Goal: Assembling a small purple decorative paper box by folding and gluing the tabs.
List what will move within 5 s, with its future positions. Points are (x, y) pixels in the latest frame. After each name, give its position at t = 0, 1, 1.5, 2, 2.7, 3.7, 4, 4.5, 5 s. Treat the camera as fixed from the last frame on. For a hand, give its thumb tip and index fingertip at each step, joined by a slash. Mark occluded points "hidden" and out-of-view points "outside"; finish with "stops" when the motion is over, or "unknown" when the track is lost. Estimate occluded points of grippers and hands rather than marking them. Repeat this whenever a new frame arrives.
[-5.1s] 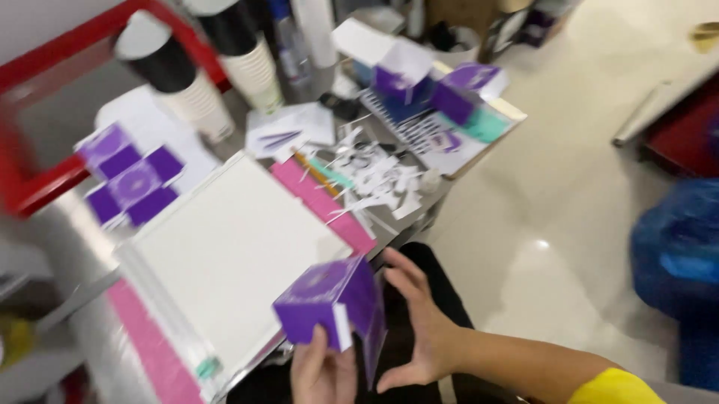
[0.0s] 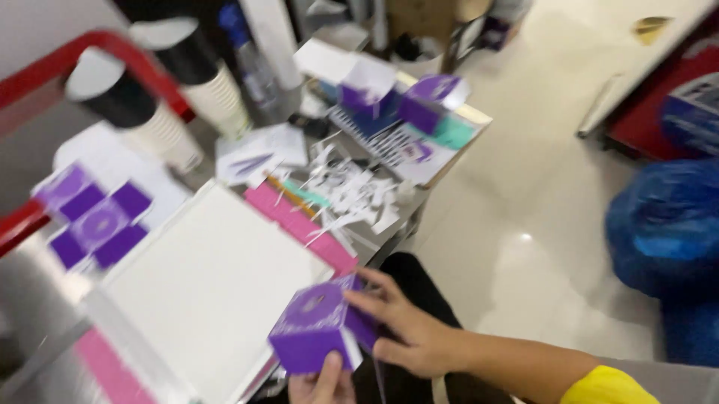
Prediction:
left hand: (339, 355)/(313, 320) (350, 346)/(331, 320) (353, 345)/(334, 320) (352, 344)/(335, 318) (356, 344)/(336, 322) stops
right hand: (375, 347)/(343, 294) (371, 347)/(347, 306) (377, 345)/(353, 313) stops

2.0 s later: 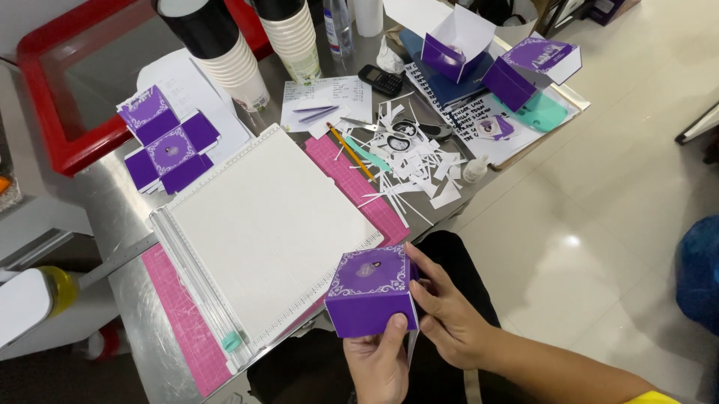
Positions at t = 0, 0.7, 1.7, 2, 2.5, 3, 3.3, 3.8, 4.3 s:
purple decorative paper box: (372, 292) (371, 292) (373, 290) (371, 290) (371, 291) (371, 293) (372, 290) (375, 289) (389, 298)
left hand: (400, 314)/(385, 284) (403, 314)/(384, 288) (407, 311)/(387, 286) (406, 310)/(387, 283) (406, 311)/(386, 285) (405, 311)/(384, 285) (405, 307)/(382, 280) (405, 308)/(386, 279) (406, 319)/(400, 292)
right hand: (424, 319)/(411, 286) (427, 325)/(414, 293) (425, 320)/(413, 293) (425, 319)/(413, 292) (427, 320)/(414, 291) (429, 334)/(413, 290) (429, 354)/(414, 287) (441, 368)/(414, 291) (464, 382)/(420, 339)

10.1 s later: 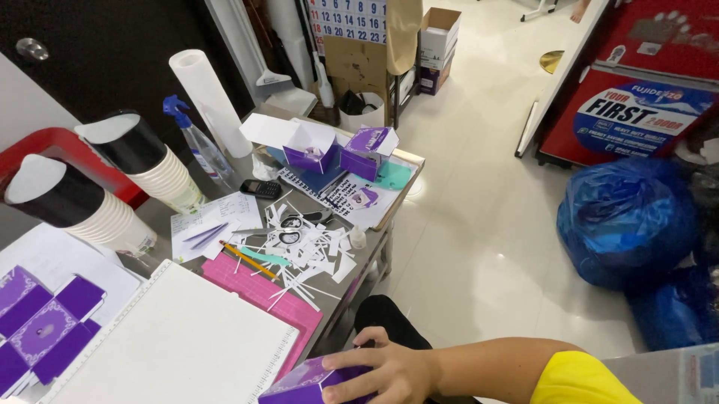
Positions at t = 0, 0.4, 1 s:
purple decorative paper box: (318, 384) (319, 400) (326, 395)

